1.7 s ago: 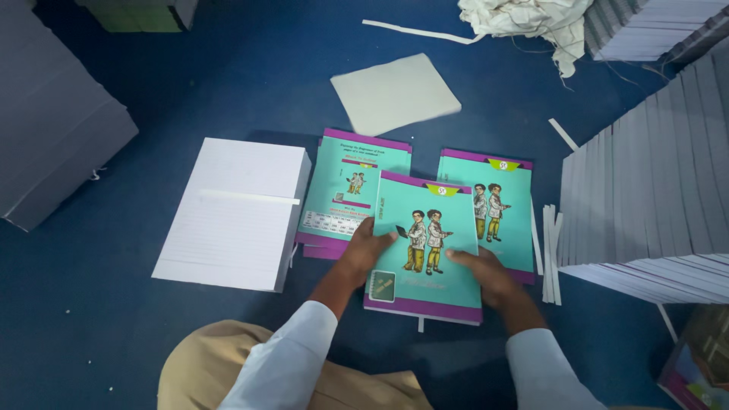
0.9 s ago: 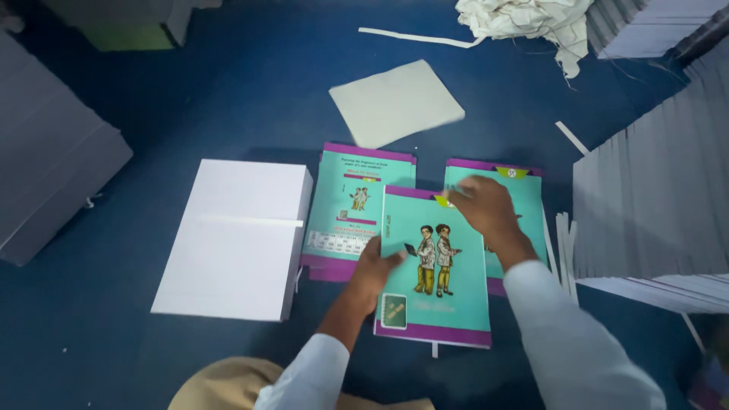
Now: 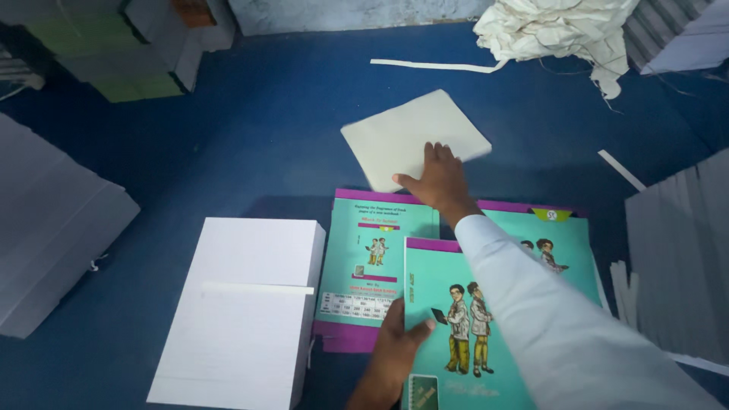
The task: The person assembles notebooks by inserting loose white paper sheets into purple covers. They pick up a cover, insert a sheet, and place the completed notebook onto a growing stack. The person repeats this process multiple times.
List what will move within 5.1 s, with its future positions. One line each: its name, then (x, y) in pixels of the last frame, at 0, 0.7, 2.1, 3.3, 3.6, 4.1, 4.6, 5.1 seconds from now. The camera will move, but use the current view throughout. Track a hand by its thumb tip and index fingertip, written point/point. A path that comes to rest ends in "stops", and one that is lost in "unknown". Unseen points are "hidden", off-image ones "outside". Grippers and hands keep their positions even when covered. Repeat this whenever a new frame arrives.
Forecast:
teal and purple notebook: (467, 330) (470, 293) (571, 399) outside outside outside outside outside
translucent plastic sheet: (416, 139) (424, 127) (580, 237) outside outside outside outside outside
left hand: (432, 325)/(423, 302) (440, 291)/(432, 274) (530, 386)/(506, 344) outside outside outside outside outside
right hand: (395, 179)/(431, 143) (406, 165)/(438, 141) (623, 263)/(612, 238) outside outside outside outside outside

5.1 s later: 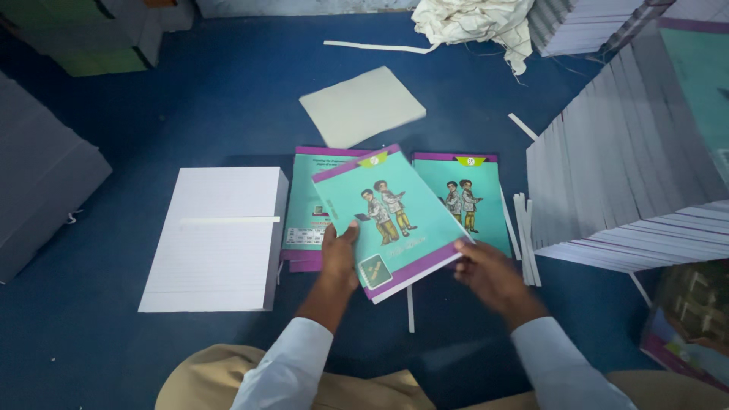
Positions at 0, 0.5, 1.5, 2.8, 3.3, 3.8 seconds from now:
teal and purple notebook: (391, 222) (385, 229) (410, 201) (426, 183) stops
translucent plastic sheet: (391, 220) (385, 227) (410, 201) (426, 186) stops
left hand: (355, 222)/(354, 215) (353, 230)/(349, 223) (376, 205)/(371, 189) (388, 189)/(374, 173) (390, 188)/(374, 170) (390, 191)/(376, 176)
right hand: (455, 239)/(450, 243) (436, 250)/(435, 240) (442, 225)/(439, 197) (448, 191)/(453, 174) (449, 192)/(459, 175) (447, 193)/(458, 169)

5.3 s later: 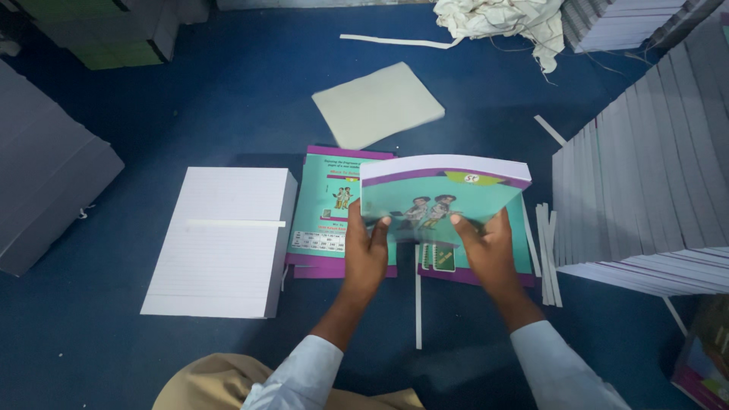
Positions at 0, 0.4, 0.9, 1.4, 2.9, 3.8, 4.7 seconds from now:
teal and purple notebook: (436, 205) (436, 203) (423, 195) (378, 224) (377, 241) (412, 247) (405, 219)
translucent plastic sheet: (436, 207) (436, 205) (423, 195) (378, 224) (377, 241) (412, 247) (405, 221)
left hand: (389, 215)/(374, 194) (389, 213)/(374, 197) (389, 225)/(375, 210) (359, 248)/(349, 232) (361, 261)/(355, 252) (340, 230)/(343, 229) (339, 225)/(330, 201)
right hand: (453, 220)/(474, 193) (453, 218)/(473, 192) (456, 199)/(469, 169) (399, 195)/(402, 154) (421, 257)/(421, 250) (466, 255)/(460, 227) (454, 234)/(463, 212)

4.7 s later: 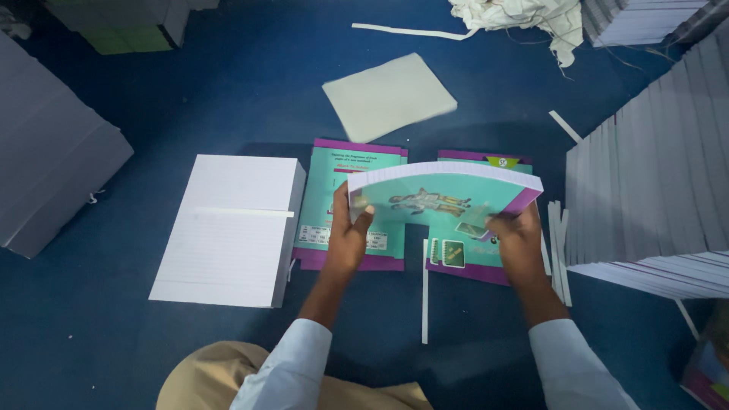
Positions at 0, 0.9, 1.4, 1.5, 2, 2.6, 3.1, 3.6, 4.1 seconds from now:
teal and purple notebook: (439, 203) (437, 199) (430, 207) (427, 207) (423, 210) (420, 205) (419, 204) (424, 208) (415, 207)
translucent plastic sheet: (439, 205) (437, 202) (430, 209) (427, 210) (423, 212) (420, 207) (419, 206) (425, 210) (415, 210)
left hand: (371, 206)/(361, 182) (375, 200)/(362, 181) (370, 208)/(357, 183) (368, 209)/(352, 184) (362, 211)/(349, 187) (354, 206)/(342, 185) (355, 202)/(347, 183) stops
right hand: (488, 220)/(497, 197) (485, 214)/(498, 197) (485, 168)/(510, 169) (478, 171)/(504, 174) (494, 197)/(516, 153) (483, 202)/(490, 185) (469, 211)/(479, 192) (488, 208)/(495, 191) (454, 166)/(463, 147)

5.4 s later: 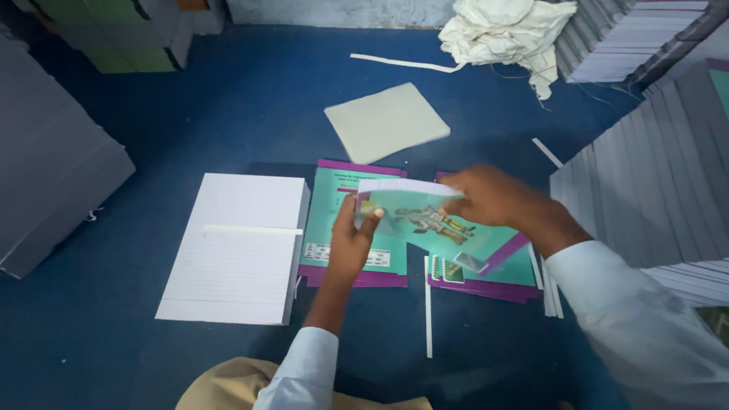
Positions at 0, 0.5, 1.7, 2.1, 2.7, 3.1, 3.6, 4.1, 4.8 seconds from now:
teal and purple notebook: (439, 221) (472, 184) outside outside outside outside outside outside outside
translucent plastic sheet: (439, 222) (472, 184) outside outside outside outside outside outside outside
left hand: (381, 210)/(371, 192) (431, 242)/(430, 224) outside outside outside outside outside outside outside
right hand: (445, 209)/(439, 189) (514, 181)/(506, 163) outside outside outside outside outside outside outside

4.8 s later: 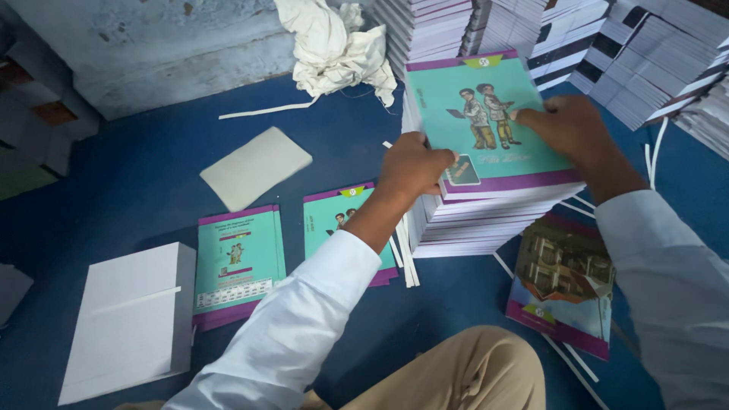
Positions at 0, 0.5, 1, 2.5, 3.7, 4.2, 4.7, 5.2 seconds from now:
left hand: (455, 155)/(443, 155) (461, 157)/(429, 143) (461, 153)/(427, 137) (435, 83)/(411, 60) (439, 99)/(420, 91) (430, 81)/(411, 93) (439, 93)/(421, 104) (393, 92)/(381, 112)
right hand: (518, 119)/(538, 125) (515, 119)/(541, 115) (516, 116)/(545, 111) (507, 111)/(529, 88) (508, 116)/(528, 93) (530, 91)/(529, 99) (517, 93)/(519, 101) (526, 81)/(525, 88)

